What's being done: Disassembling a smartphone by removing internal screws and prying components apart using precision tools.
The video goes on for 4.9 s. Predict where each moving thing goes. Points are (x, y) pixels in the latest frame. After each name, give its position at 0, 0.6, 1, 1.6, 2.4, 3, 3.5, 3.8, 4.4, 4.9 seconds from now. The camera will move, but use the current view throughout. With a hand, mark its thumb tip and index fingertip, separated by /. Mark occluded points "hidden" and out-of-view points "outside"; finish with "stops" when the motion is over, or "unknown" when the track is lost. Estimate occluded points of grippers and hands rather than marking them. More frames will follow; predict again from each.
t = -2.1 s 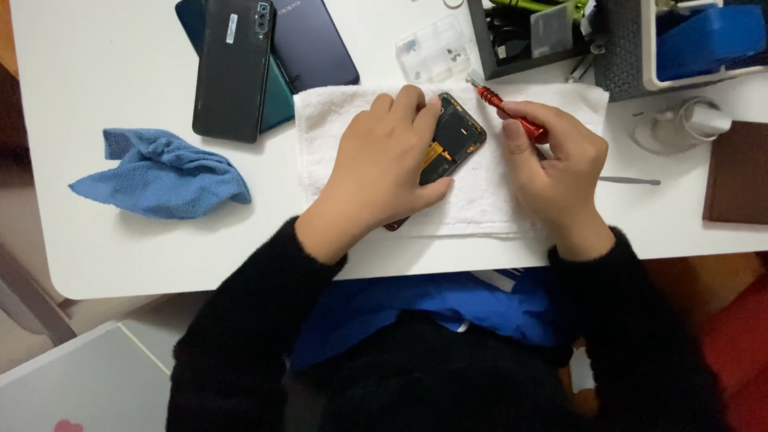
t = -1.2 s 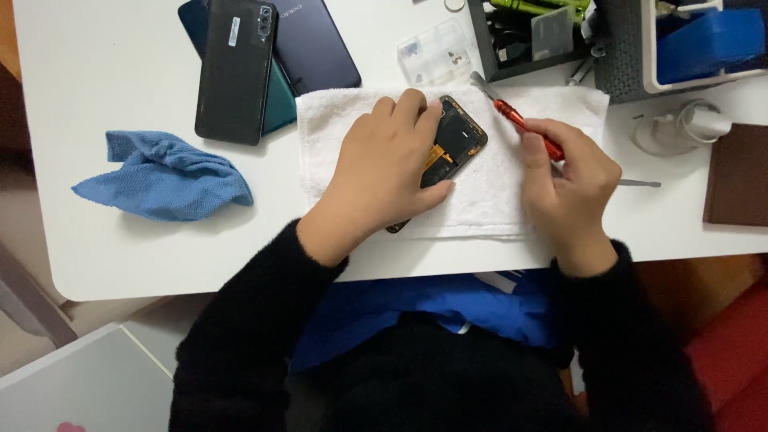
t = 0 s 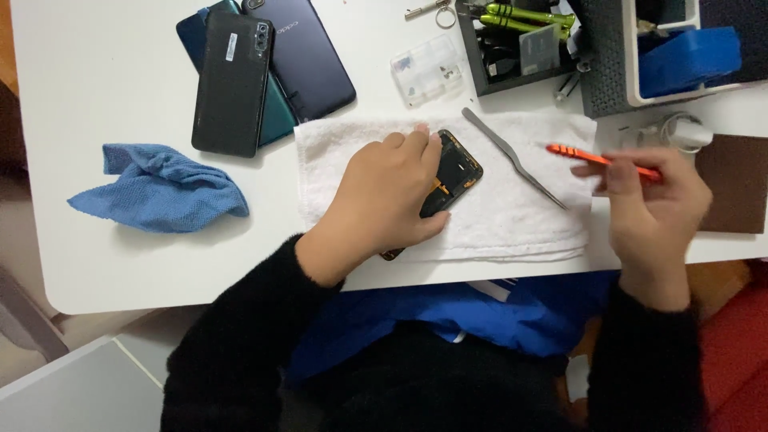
red precision screwdriver: (596, 158) (534, 117) (531, 116) (538, 117) (534, 116) (528, 120) (520, 117) (525, 116) (519, 122) (526, 123)
right hand: (615, 155)/(609, 158) (549, 117)/(547, 113) (543, 117)/(541, 112) (552, 118)/(550, 113) (547, 118)/(545, 110) (542, 122)/(539, 114) (531, 121)/(528, 111) (536, 120)/(533, 110) (533, 125)/(527, 116) (539, 126)/(536, 118)

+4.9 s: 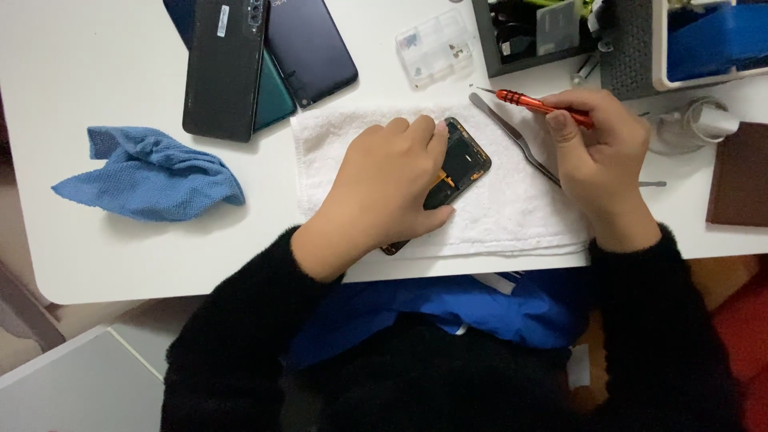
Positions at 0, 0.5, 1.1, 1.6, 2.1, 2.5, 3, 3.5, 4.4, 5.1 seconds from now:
red precision screwdriver: (539, 107) (526, 104) (526, 105) (577, 97) (646, 135) (632, 119) (631, 120) (625, 151) (520, 107) (523, 102)
small silver cylindrical magnet: (588, 67) (588, 67) (588, 67) (588, 67) (588, 67) (588, 67) (584, 83) (558, 111) (400, 95) (383, 85)
left hand: (446, 205)/(435, 138) (447, 205)/(425, 159) (446, 206)/(427, 156) (447, 209)/(434, 140) (449, 210)/(440, 139) (449, 212)/(439, 139) (449, 212)/(436, 146) (471, 162)/(468, 105) (396, 107)/(387, 92) (378, 98)/(376, 83)
right hand: (553, 110)/(550, 102) (540, 111)/(534, 99) (540, 114)/(533, 101) (595, 112)/(592, 95) (667, 138)/(658, 138) (641, 127)/(636, 116) (645, 128)/(636, 118) (647, 159)/(628, 149) (529, 111)/(521, 108) (537, 104)/(525, 102)

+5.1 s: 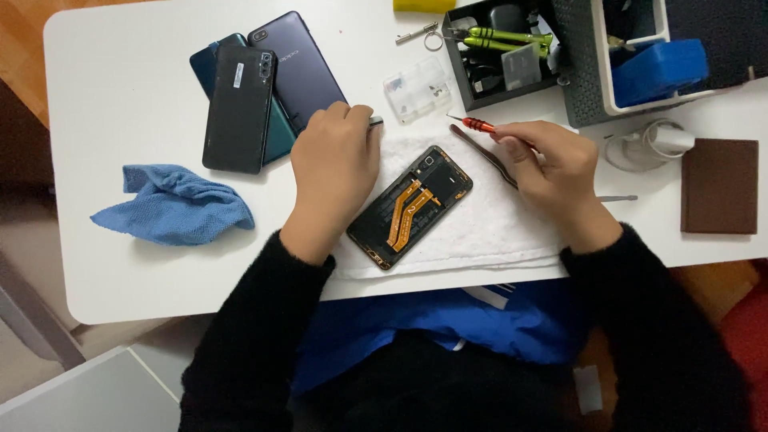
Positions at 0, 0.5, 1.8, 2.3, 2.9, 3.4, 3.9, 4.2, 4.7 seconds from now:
red precision screwdriver: (494, 131) (521, 193) (533, 200) (534, 199) (533, 199) (532, 199) (485, 177) hidden hidden
opened smartphone with orange flex cables: (409, 206) (409, 206) (422, 209) (424, 209) (425, 210) (425, 211) (429, 206) (421, 227) (412, 234)
left hand: (370, 132)/(368, 120) (378, 126)/(365, 133) (461, 217)/(460, 170) (461, 217)/(457, 183) (458, 218)/(456, 181) (456, 218)/(455, 181) (476, 191)/(473, 166) (478, 168)/(457, 179) (471, 180)/(486, 176)
right hand: (507, 132)/(497, 131) (545, 188)/(533, 191) (557, 187)/(544, 198) (559, 186)/(546, 196) (557, 185)/(545, 198) (549, 183)/(543, 200) (485, 160)/(524, 168) (472, 163)/(509, 166) (468, 164)/(522, 182)

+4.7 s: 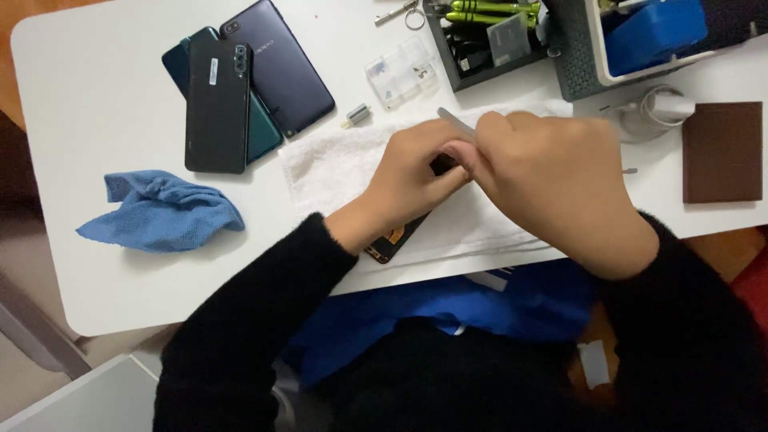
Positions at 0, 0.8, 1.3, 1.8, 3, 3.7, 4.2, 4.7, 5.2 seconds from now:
red precision screwdriver: hidden (497, 149) (496, 152) (501, 150) (457, 73) (479, 69) (508, 184) (504, 187) (501, 189)
opened smartphone with orange flex cables: (406, 223) (402, 223) (401, 221) (401, 220) (401, 195) (402, 192) (402, 185) stops
left hand: (463, 164)/(477, 158) (488, 169)/(489, 150) (478, 164)/(481, 163) (482, 159)/(484, 152) (399, 156)/(431, 138) (399, 148)/(422, 122) (407, 136)/(414, 127) stops
right hand: (458, 146)/(516, 161) (477, 153)/(526, 157) (460, 148)/(526, 165) (449, 165)/(506, 155) (446, 75)/(451, 71) (481, 66)/(483, 63) (535, 183)/(518, 182) (525, 185)/(512, 186) (520, 186)/(510, 188)

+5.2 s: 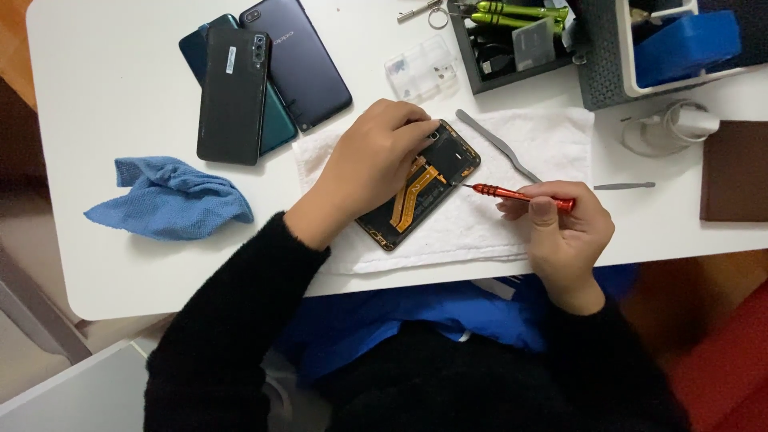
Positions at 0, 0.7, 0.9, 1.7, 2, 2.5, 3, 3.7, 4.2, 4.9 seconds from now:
red precision screwdriver: (516, 196) (515, 195) (514, 201) hidden hidden hidden hidden hidden hidden (493, 67)
opened smartphone with orange flex cables: (416, 185) (416, 185) (416, 185) (420, 190) (416, 219) (416, 200) (419, 210) (426, 190) (412, 215) (408, 191)
left hand: (423, 138)/(432, 127) (423, 139)/(433, 126) (424, 138)/(433, 126) (461, 177)/(471, 151) (460, 193)/(455, 184) (456, 177)/(474, 195) (463, 177)/(471, 183) (469, 189)/(466, 180) (445, 178)/(457, 185) (390, 170)/(369, 173)
right hand: (536, 194)/(524, 195) (532, 193)/(522, 196) (525, 204)/(518, 201) (435, 165)/(509, 187) (441, 191)/(453, 165) (470, 180)/(462, 169) (512, 192)/(453, 163) (457, 176)/(518, 188) (432, 177)/(478, 179) (494, 54)/(487, 68)

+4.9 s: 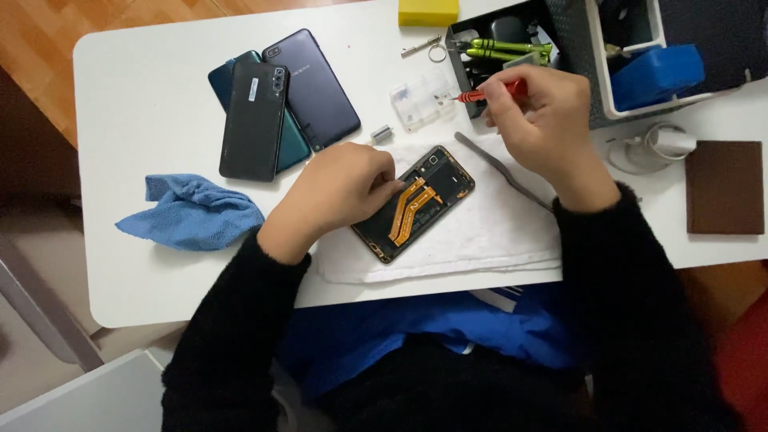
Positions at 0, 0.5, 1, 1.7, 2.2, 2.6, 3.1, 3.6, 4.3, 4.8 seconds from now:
red precision screwdriver: (488, 92) (480, 92) (490, 101) (485, 117) (486, 120) (478, 126) (470, 134) (471, 131) (469, 131) (464, 133)
opened smartphone with orange flex cables: (414, 204) (414, 202) (420, 190) stops
left hand: (398, 184)/(378, 187) (400, 182)/(381, 183) (406, 165)/(388, 170) (417, 145)/(420, 154) (392, 137)/(403, 138) (393, 144)/(406, 145) (392, 136)/(403, 138) (401, 141)/(421, 133) (412, 161)/(415, 159) (413, 161)/(414, 159)
right hand: (489, 81)/(484, 93) (479, 85)/(476, 93) (498, 83)/(488, 98) (503, 91)/(488, 108) (522, 105)/(496, 116) (514, 116)/(488, 119) (494, 138)/(474, 131) (498, 143)/(476, 127) (473, 114)/(474, 122) (466, 117)/(470, 131)

